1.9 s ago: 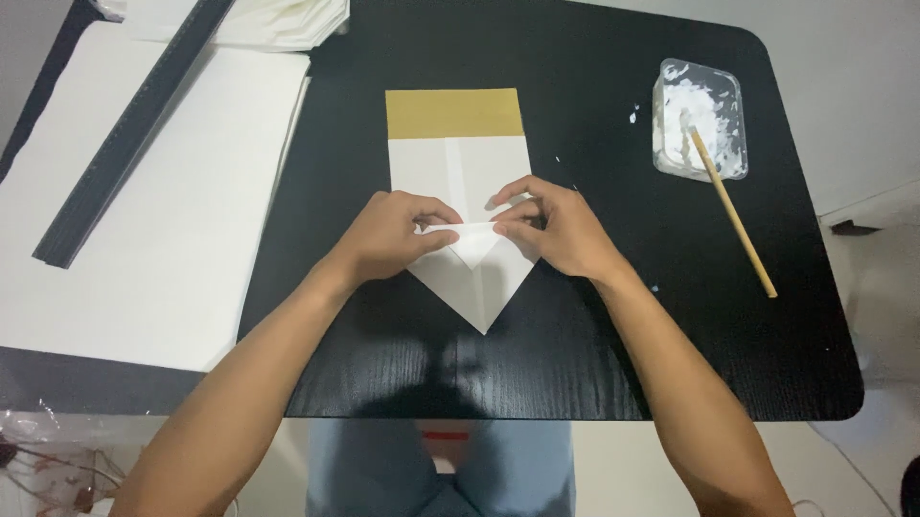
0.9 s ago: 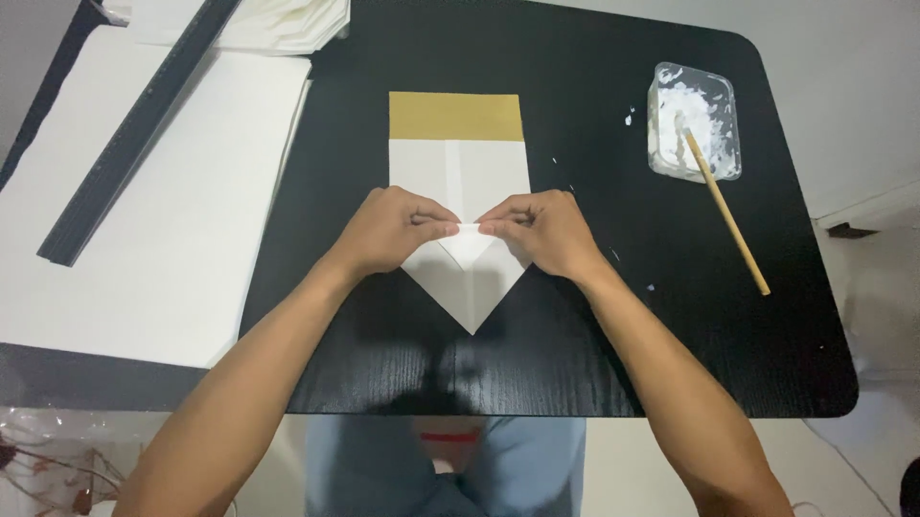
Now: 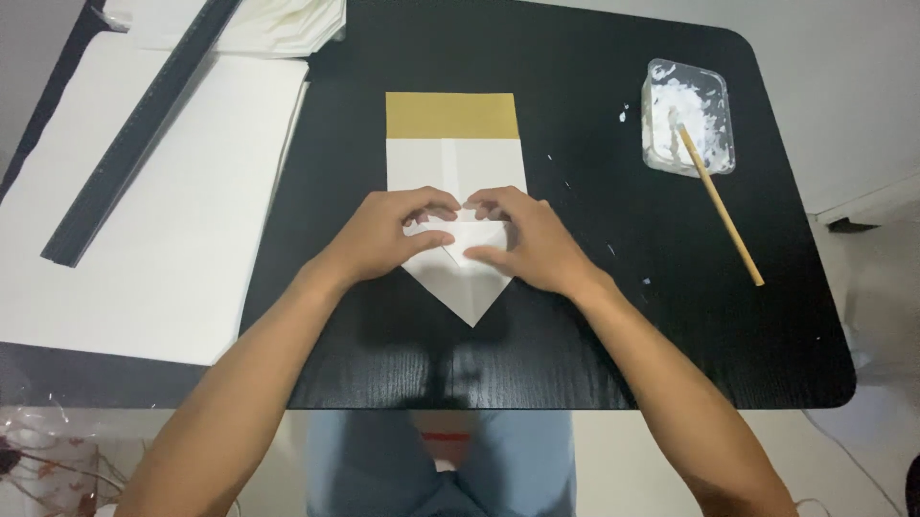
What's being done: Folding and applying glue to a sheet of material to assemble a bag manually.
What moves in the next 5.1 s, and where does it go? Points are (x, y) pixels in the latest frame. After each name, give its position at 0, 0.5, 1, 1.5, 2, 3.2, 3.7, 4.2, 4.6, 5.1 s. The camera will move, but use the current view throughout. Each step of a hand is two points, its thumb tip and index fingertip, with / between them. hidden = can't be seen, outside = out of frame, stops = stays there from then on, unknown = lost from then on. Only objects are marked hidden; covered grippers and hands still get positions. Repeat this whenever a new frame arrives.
wooden glue brush: (716, 197) (716, 197) (731, 191) (835, 144) (825, 148) (599, 304) (606, 306) (583, 303) (604, 295) (585, 299)
left hand: (453, 236)/(463, 203) (430, 232)/(427, 240) (424, 232)/(430, 236) (422, 228)/(437, 216) (435, 233)/(445, 212) (436, 232)/(444, 204) stops
right hand: (462, 253)/(470, 198) (705, 186)/(716, 152) (706, 194)/(721, 159) (829, 129)/(817, 133) (868, 147)/(851, 153) (614, 294)/(605, 290) (618, 293)/(610, 288) (593, 290)/(587, 285) (625, 281)/(615, 276) (600, 285)/(589, 283)

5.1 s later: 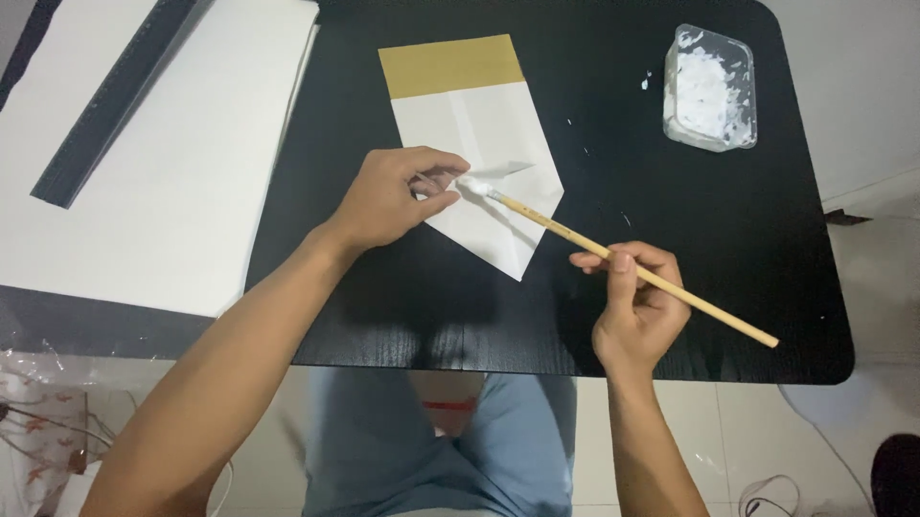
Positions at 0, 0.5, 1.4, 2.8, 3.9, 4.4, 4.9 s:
wooden glue brush: (617, 260) (657, 251) (707, 232) (697, 191) (829, 142) (740, 155) (738, 157)
left hand: (457, 192)/(468, 163) (456, 192)/(467, 163) (448, 191)/(463, 168) (435, 189)/(459, 171) (436, 189)/(461, 168) (439, 189)/(458, 196) (438, 192)/(460, 201)
right hand: (624, 251)/(611, 250) (677, 246)/(662, 243) (741, 229)/(720, 238) (712, 171)/(690, 184) (844, 145)/(833, 142) (749, 181)/(746, 130) (869, 179)/(899, 123)

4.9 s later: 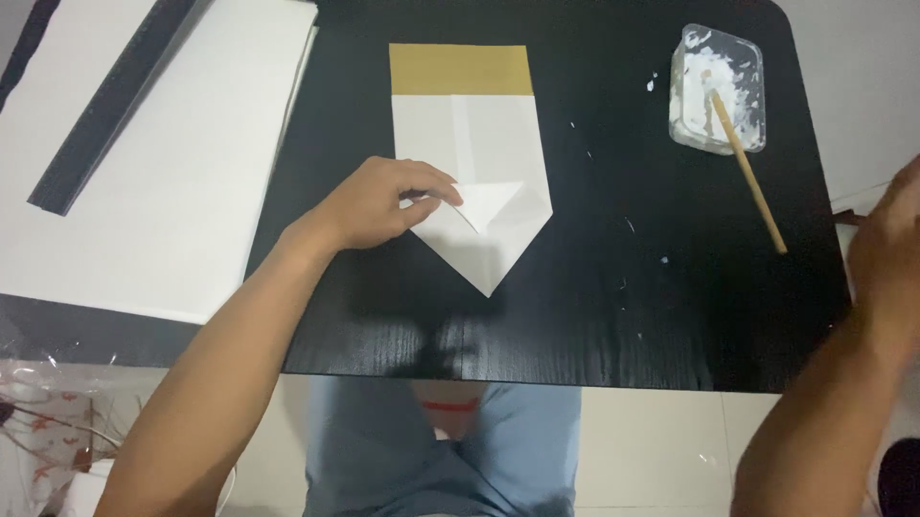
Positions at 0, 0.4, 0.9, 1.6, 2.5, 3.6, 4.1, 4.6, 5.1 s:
left hand: (437, 198)/(460, 207) (439, 203)/(459, 201) (439, 202)/(462, 200) (447, 191)/(462, 183) (467, 195)/(463, 177) (461, 196)/(462, 177) (459, 201)/(462, 178) (457, 201)/(459, 171) (455, 266)/(450, 248)
right hand: (883, 187)/(916, 130) (477, 211)/(482, 174) (492, 198)/(490, 183) (511, 188)/(496, 176) (472, 230)/(471, 183) (476, 226)/(477, 177) (476, 220)/(483, 183) (501, 204)/(516, 147) (485, 309)/(476, 271)

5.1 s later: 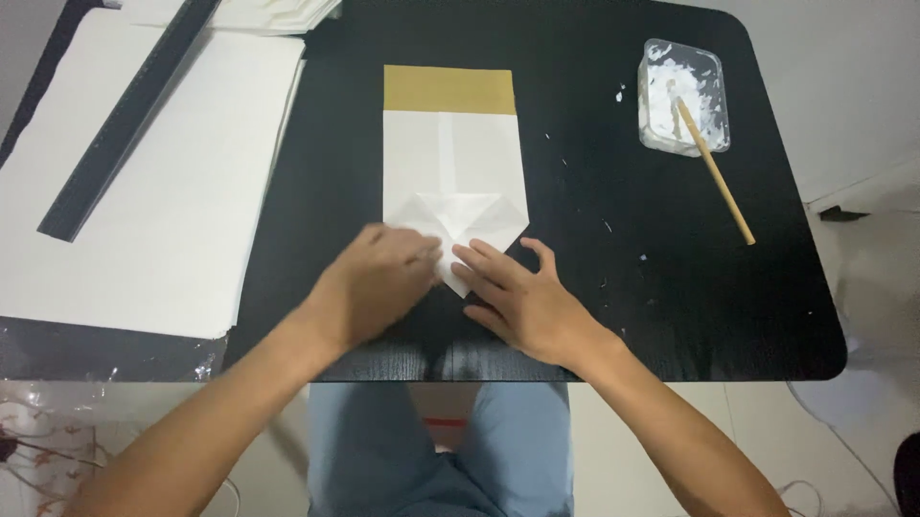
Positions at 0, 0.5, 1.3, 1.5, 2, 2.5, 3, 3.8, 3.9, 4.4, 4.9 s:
white paper bag with brown band: (454, 168) (449, 259) (449, 273) (451, 266) (440, 245) (436, 220) (436, 211) (433, 206) (437, 209) (435, 194) (437, 189)
left hand: (439, 274)/(434, 259) (417, 403)/(425, 363) (427, 386)/(429, 385) (433, 377)/(449, 371) (443, 359)/(453, 323) (454, 346)/(444, 295) (460, 347)/(442, 289) (452, 357)/(429, 302) (445, 347)/(427, 302) (418, 318)/(418, 291) (416, 315)/(419, 296)
right hand: (468, 313)/(458, 278) (494, 413)/(491, 354) (500, 375)/(504, 368) (500, 368)/(498, 361) (467, 372)/(467, 337) (451, 360)/(460, 309) (447, 363)/(464, 312) (448, 360)/(465, 308) (448, 357)/(466, 309) (514, 313)/(507, 270) (685, 209)/(750, 174)

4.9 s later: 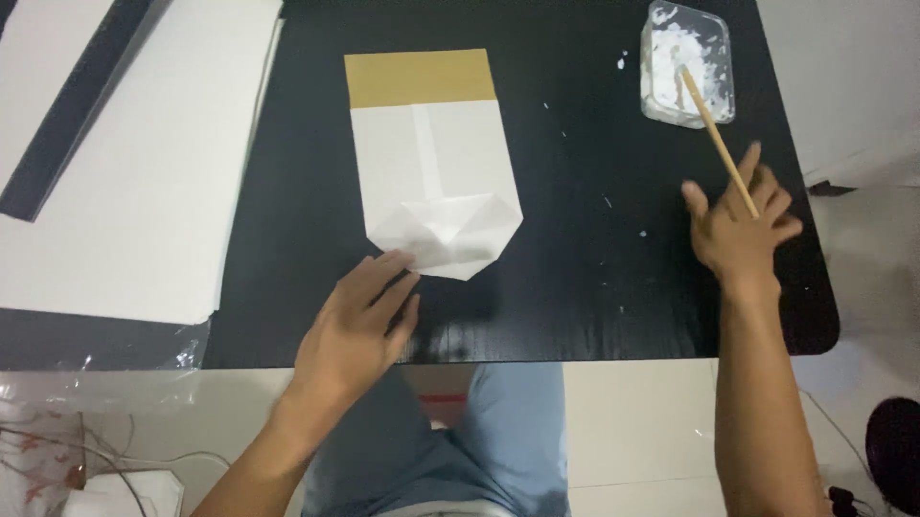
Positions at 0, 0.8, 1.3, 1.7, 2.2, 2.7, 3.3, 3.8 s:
wooden glue brush: (716, 135) (806, 64) (811, 85) (857, 99) (690, 217) (693, 227) (709, 235) (721, 237)
left hand: (410, 296)/(413, 276) (413, 301)/(422, 275) (407, 303)/(422, 284) (410, 304)/(422, 284) (411, 303)/(423, 283) (443, 300)/(457, 270) (478, 249)/(480, 267) (488, 253)/(486, 265)
right hand: (687, 184)/(756, 147) (827, 45)/(818, 62) (891, 105)/(870, 98) (900, 125)/(879, 114) (722, 200)/(711, 211) (719, 215)/(709, 227) (737, 224)/(727, 231) (750, 228)/(738, 235)

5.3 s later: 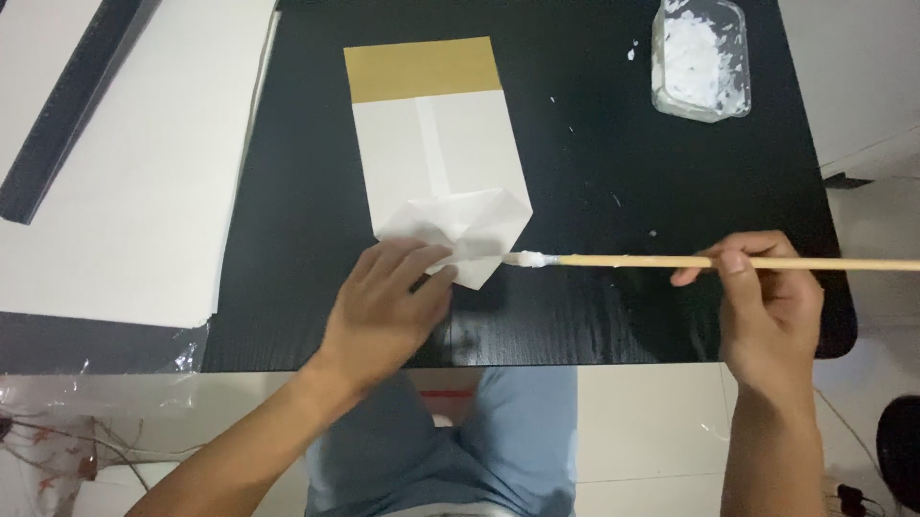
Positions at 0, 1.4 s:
left hand: (445, 280)/(450, 275) (430, 275)/(426, 278)
right hand: (727, 247)/(712, 258) (697, 250)/(686, 258)

